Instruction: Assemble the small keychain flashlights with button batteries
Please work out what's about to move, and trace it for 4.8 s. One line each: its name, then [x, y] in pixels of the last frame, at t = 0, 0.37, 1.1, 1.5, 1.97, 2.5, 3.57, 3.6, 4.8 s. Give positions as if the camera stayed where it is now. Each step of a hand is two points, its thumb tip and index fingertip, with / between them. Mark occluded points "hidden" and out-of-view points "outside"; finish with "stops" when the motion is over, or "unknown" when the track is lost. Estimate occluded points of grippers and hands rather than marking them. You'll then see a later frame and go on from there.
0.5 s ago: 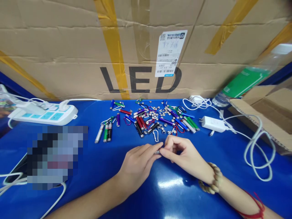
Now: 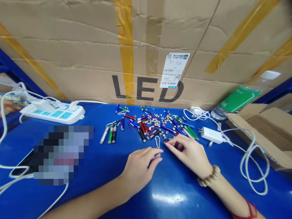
silver flashlight body: [157, 156] [162, 164] [165, 168] [162, 163] [159, 158] [156, 155] [154, 150] stops
small metal end cap: hidden hidden [147, 121] [151, 125] [160, 146] [161, 144] [161, 146] [160, 146] [159, 150]
left hand: [159, 158]/[162, 153] [163, 166]/[166, 163] [164, 172]/[163, 168] [162, 166]/[163, 163] [160, 162]/[161, 159] [158, 157]/[160, 155] [156, 152]/[158, 151] [156, 152]/[159, 152] [156, 150]/[161, 149]
right hand: [167, 144]/[169, 146] [165, 142]/[164, 141] [148, 124]/[146, 122] [151, 127]/[149, 123] [158, 149]/[156, 146] [162, 144]/[158, 142] [162, 145]/[159, 144] [161, 145]/[159, 145] [160, 154]/[162, 153]

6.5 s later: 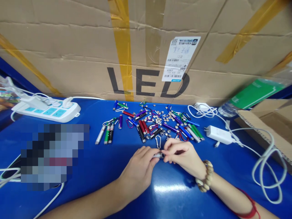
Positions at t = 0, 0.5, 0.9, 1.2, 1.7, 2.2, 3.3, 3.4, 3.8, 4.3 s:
silver flashlight body: [157, 155] [160, 161] [160, 159] [159, 158] [158, 158] [156, 156] [158, 158] stops
small metal end cap: [162, 155] [163, 161] [164, 159] [163, 158] [161, 158] [160, 155] [161, 158] stops
left hand: [156, 156]/[163, 156] [158, 159]/[163, 164] [157, 159]/[165, 161] [156, 157]/[164, 158] [160, 158]/[165, 156] [157, 157]/[162, 155] [156, 157]/[163, 162] [157, 157]/[162, 163] [159, 158]/[164, 159] [157, 158]/[165, 155]
right hand: [161, 158]/[164, 161] [162, 160]/[165, 167] [161, 163]/[169, 167] [160, 160]/[171, 165] [158, 158]/[170, 165] [160, 158]/[160, 151] [161, 161]/[163, 165] [161, 160]/[163, 165] [159, 162]/[170, 168] [159, 163]/[169, 163]

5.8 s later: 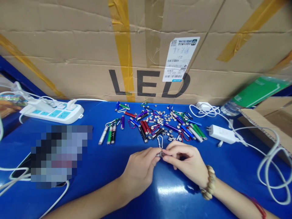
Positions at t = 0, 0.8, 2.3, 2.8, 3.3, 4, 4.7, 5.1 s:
silver flashlight body: [158, 155] [160, 159] [161, 158] [161, 159] [158, 155] [159, 159] stops
small metal end cap: [162, 155] [164, 160] [164, 158] [164, 159] [163, 154] [165, 160] stops
left hand: [156, 155]/[164, 154] [159, 160]/[165, 161] [160, 157]/[164, 159] [160, 158]/[167, 156] [157, 155]/[163, 153] [158, 160]/[164, 162] [157, 159]/[158, 167] [158, 160]/[161, 167]
right hand: [163, 158]/[165, 160] [161, 164]/[173, 167] [163, 165]/[174, 164] [160, 163]/[173, 165] [163, 158]/[162, 151] [163, 164]/[166, 166] [161, 160]/[170, 164] [159, 162]/[171, 165]

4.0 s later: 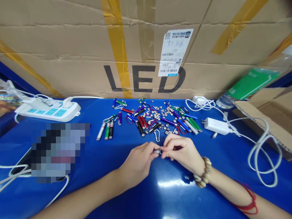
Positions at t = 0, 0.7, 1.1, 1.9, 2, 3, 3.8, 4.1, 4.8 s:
left hand: [155, 152]/[161, 154] [153, 151]/[154, 158] [154, 152]/[158, 158] [157, 153]/[161, 149] [157, 153]/[161, 149] [156, 152]/[159, 147] [154, 149]/[158, 146] [155, 149]/[158, 149] [155, 152]/[158, 159]
right hand: [159, 155]/[162, 156] [157, 152]/[166, 155] [156, 153]/[167, 156] [156, 151]/[167, 156] [157, 151]/[167, 156] [157, 149]/[162, 148] [158, 150]/[156, 144] [159, 149]/[156, 142] [161, 153]/[160, 157]

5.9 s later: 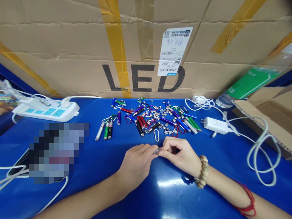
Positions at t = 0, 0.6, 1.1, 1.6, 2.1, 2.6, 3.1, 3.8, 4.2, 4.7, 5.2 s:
silver flashlight body: [156, 152] [152, 149] [151, 153] [152, 154] [153, 154] [154, 156] [155, 156] [150, 150] [168, 183] [169, 187] [170, 190]
small metal end cap: [159, 151] [158, 147] [161, 136] [163, 133] [162, 136] [160, 136] [162, 137] [159, 144] [146, 141] stops
small metal end cap: hidden hidden hidden hidden hidden hidden hidden hidden hidden [136, 101] [136, 107]
left hand: [156, 152]/[157, 152] [155, 151]/[158, 148] [156, 151]/[156, 151] [157, 153]/[157, 153] [158, 153]/[157, 153] [159, 157]/[159, 156] [158, 158]/[159, 156] [151, 152]/[156, 152] [171, 187]/[166, 180] [167, 190]/[164, 186] [173, 196]/[164, 183]
right hand: [156, 151]/[164, 157] [159, 147]/[162, 149] [166, 137]/[162, 135] [163, 139]/[157, 129] [164, 138]/[160, 134] [163, 140]/[160, 135] [164, 140]/[163, 138] [156, 150]/[155, 153] [155, 130]/[149, 123] [139, 100]/[133, 98] [139, 107]/[138, 108]

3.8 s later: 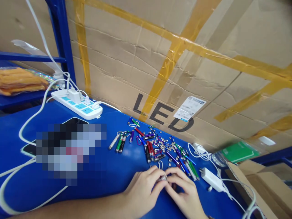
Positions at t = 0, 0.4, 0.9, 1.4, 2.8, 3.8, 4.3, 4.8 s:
silver flashlight body: [162, 178] outside outside outside [167, 181] [167, 184] [167, 181] [164, 178]
small metal end cap: [166, 176] [151, 169] stops
small metal end cap: hidden hidden [151, 127] [150, 132] [172, 181] [171, 184] [170, 181] [169, 178]
left hand: [163, 180]/[166, 183] outside/[171, 217] outside outside [166, 182]/[170, 179] [167, 182]/[163, 189] [165, 177]/[167, 183] [163, 179]/[168, 178]
right hand: [166, 181]/[163, 184] [166, 160]/[162, 152] [154, 127]/[149, 124] [153, 134]/[151, 133] [172, 184]/[173, 184] [171, 187]/[173, 193] [170, 184]/[176, 191] [170, 181]/[170, 174]

